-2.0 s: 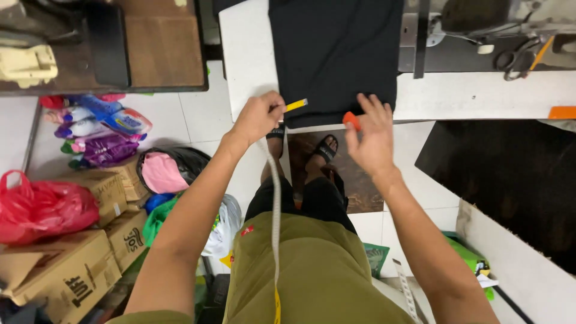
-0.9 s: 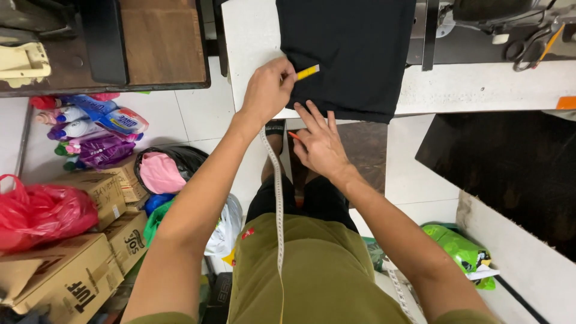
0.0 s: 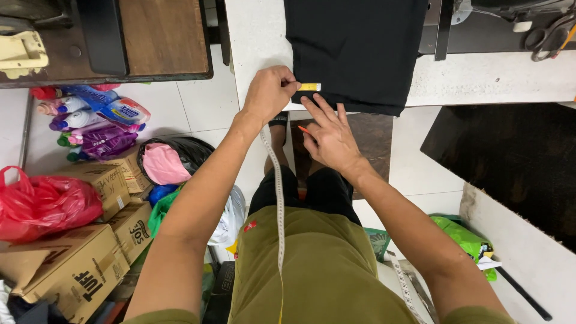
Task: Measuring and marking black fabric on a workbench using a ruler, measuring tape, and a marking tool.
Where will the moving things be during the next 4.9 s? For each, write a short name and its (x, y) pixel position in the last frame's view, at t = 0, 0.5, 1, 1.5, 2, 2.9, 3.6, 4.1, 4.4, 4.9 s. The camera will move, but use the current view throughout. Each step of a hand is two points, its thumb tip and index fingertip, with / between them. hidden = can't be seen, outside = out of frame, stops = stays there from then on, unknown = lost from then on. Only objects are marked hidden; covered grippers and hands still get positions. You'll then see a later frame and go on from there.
black trousers: (354, 50) (354, 50) (354, 50) (354, 50) (354, 50) (354, 50) outside outside outside outside
orange tailor's chalk: (304, 131) (305, 130) (304, 130) (325, 87) (329, 88) (352, 86) (365, 107) (363, 110) (363, 119) (358, 73)
yellow and white measuring tape: (280, 198) (280, 197) (284, 198) (273, 203) (272, 200) (294, 170) stops
left hand: (296, 85)/(295, 86) (296, 83)/(295, 84) (296, 87)/(293, 86) (299, 91)/(296, 87) (298, 92)/(295, 87) outside outside outside outside outside
right hand: (307, 135)/(311, 134) (307, 135)/(310, 132) (307, 135)/(310, 133) (324, 89)/(326, 99) (328, 91)/(328, 102) (352, 84)/(348, 87) (364, 104)/(365, 90) (362, 111)/(359, 109) (363, 121)/(358, 110) (357, 78)/(353, 80)

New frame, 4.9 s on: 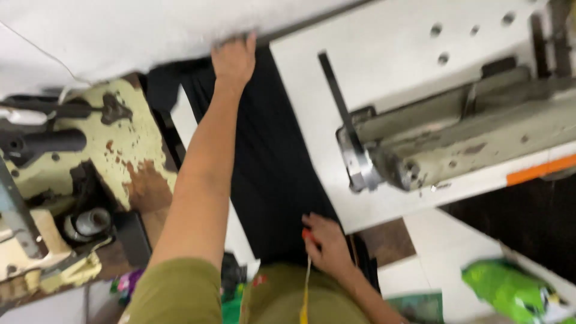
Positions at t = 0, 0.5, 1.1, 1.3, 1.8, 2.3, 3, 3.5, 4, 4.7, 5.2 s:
black trousers: (270, 157) (248, 146) (258, 159) (260, 160) (222, 187) (265, 166) (249, 152) (271, 175) (274, 179) (268, 177) (267, 174)
orange tailor's chalk: (307, 235) (313, 196) hidden hidden hidden hidden hidden hidden hidden hidden hidden
metal ruler: (347, 117) (347, 117) (347, 117) (347, 117) (347, 117) (347, 117) (347, 117) (347, 117) (357, 143) (307, 179) (307, 179)
left hand: (256, 41)/(243, 51) (274, 219)/(262, 198) (260, 71)/(264, 65) (266, 59)/(271, 64) (174, 85)/(176, 83) (275, 69)/(272, 53) (254, 193)/(233, 179) (320, 245)/(320, 223) (317, 243)/(324, 226) (313, 245)/(310, 241) (309, 246)/(308, 243)
right hand: (306, 241)/(306, 241) (310, 191)/(311, 184) (314, 235)/(320, 233) (318, 236)/(321, 237) (287, 257)/(300, 260) (325, 241)/(329, 251) (320, 210)/(323, 211) (343, 237)/(345, 235) (373, 193)/(379, 191) (334, 229)/(347, 221) (335, 230)/(339, 226)

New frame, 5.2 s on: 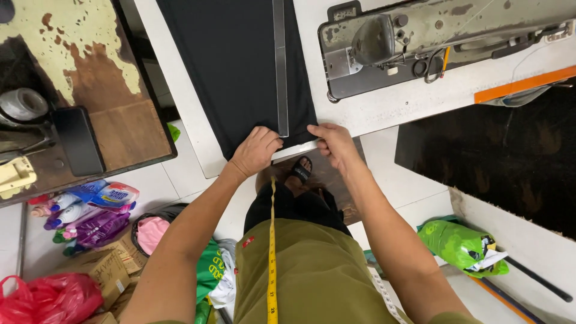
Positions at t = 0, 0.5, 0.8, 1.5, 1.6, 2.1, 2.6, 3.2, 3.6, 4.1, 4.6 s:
black trousers: (239, 67) (236, 55) (233, 38) (234, 46) stops
orange tailor's chalk: hidden hidden hidden hidden hidden (320, 133) (324, 118) (301, 110) outside (300, 116) (314, 130)
left hand: (280, 145)/(279, 145) (284, 142)/(276, 137) (292, 103)/(288, 61) (293, 115)/(291, 70) (293, 113)/(290, 68) (291, 118)/(289, 73) stops
right hand: (308, 128)/(312, 130) (313, 138)/(318, 122) (311, 142)/(311, 127) (313, 139)/(313, 122) (313, 138)/(313, 121) (319, 137)/(321, 118) (323, 113)/(324, 115) (299, 112)/(301, 116) outside (297, 120)/(301, 121) (313, 134)/(315, 131)

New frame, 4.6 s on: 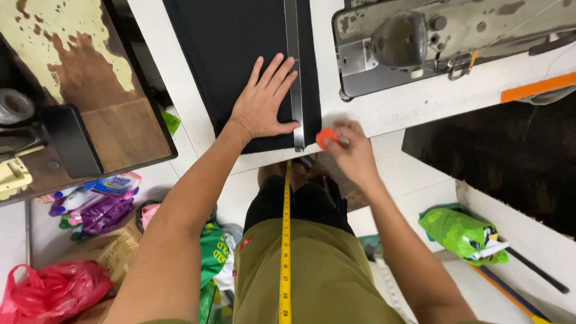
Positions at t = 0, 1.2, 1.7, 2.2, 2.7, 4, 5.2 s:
black trousers: (236, 54) (226, 36) (229, 12) (229, 12) (243, 16) outside (255, 41)
orange tailor's chalk: (326, 138) (318, 178) (313, 125) (311, 10) (310, 93) outside (413, 76)
metal ruler: (294, 70) (295, 43) (299, 45) (297, 54) (298, 124) (300, 56) (409, 118)
left hand: (301, 125)/(297, 72) (306, 93)/(300, 38) (300, 90)/(302, 32) (300, 88)/(300, 31) (301, 153)/(300, 108) (301, 87)/(302, 32) (225, 134)/(228, 139)
right hand: (324, 143)/(326, 139) (318, 183)/(321, 180) (310, 126)/(318, 127) (307, 7)/(313, 13) (307, 91)/(312, 95) outside/(331, 14) (406, 96)/(426, 79)

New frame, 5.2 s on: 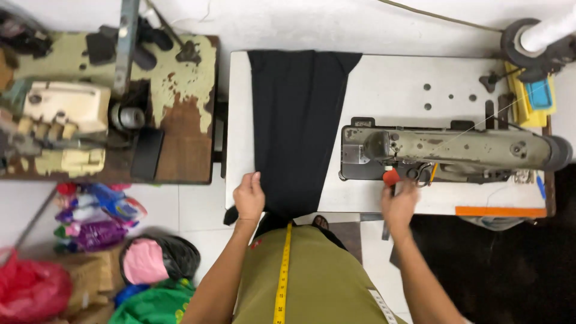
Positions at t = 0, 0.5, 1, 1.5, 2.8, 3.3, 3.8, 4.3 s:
black trousers: (297, 126) (313, 163) (235, 298) (274, 170) (281, 142) (285, 151) (297, 175) (326, 165)
left hand: (258, 174)/(258, 179) (284, 287)/(279, 282) (107, 239)/(101, 237) (303, 193)/(296, 176) (323, 106)/(322, 108) (319, 117)/(320, 112) (314, 151)/(309, 155) (317, 152)/(315, 152)
right hand: (383, 186)/(397, 178) (289, 153)/(286, 156) (280, 310)/(293, 297) (326, 232)/(322, 211) (314, 116)/(322, 118) (326, 119)/(326, 117) (323, 159)/(320, 160) (419, 157)/(425, 152)

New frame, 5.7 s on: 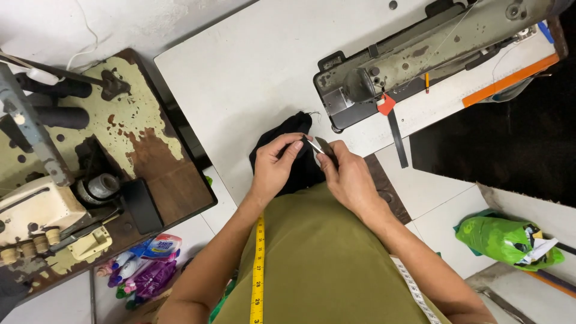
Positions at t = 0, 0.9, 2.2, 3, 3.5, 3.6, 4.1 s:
black trousers: (292, 167) (298, 165) (295, 168) (300, 159) (303, 147) (298, 148) (273, 164)
dark metal scissors: (319, 148) (314, 150) (321, 147) (399, 150) (440, 82) stops
left hand: (303, 140)/(307, 136) (300, 148)/(305, 149) (293, 143)/(299, 144) (279, 137)/(282, 134) (281, 116)/(284, 122) (282, 111)/(284, 119) (247, 89)/(252, 93)
right hand: (321, 157)/(325, 159) (316, 158)/(323, 155) (307, 148)/(306, 142) (353, 139)/(350, 134) (393, 102)/(394, 95) (378, 123)/(376, 118) (301, 171)/(307, 174)

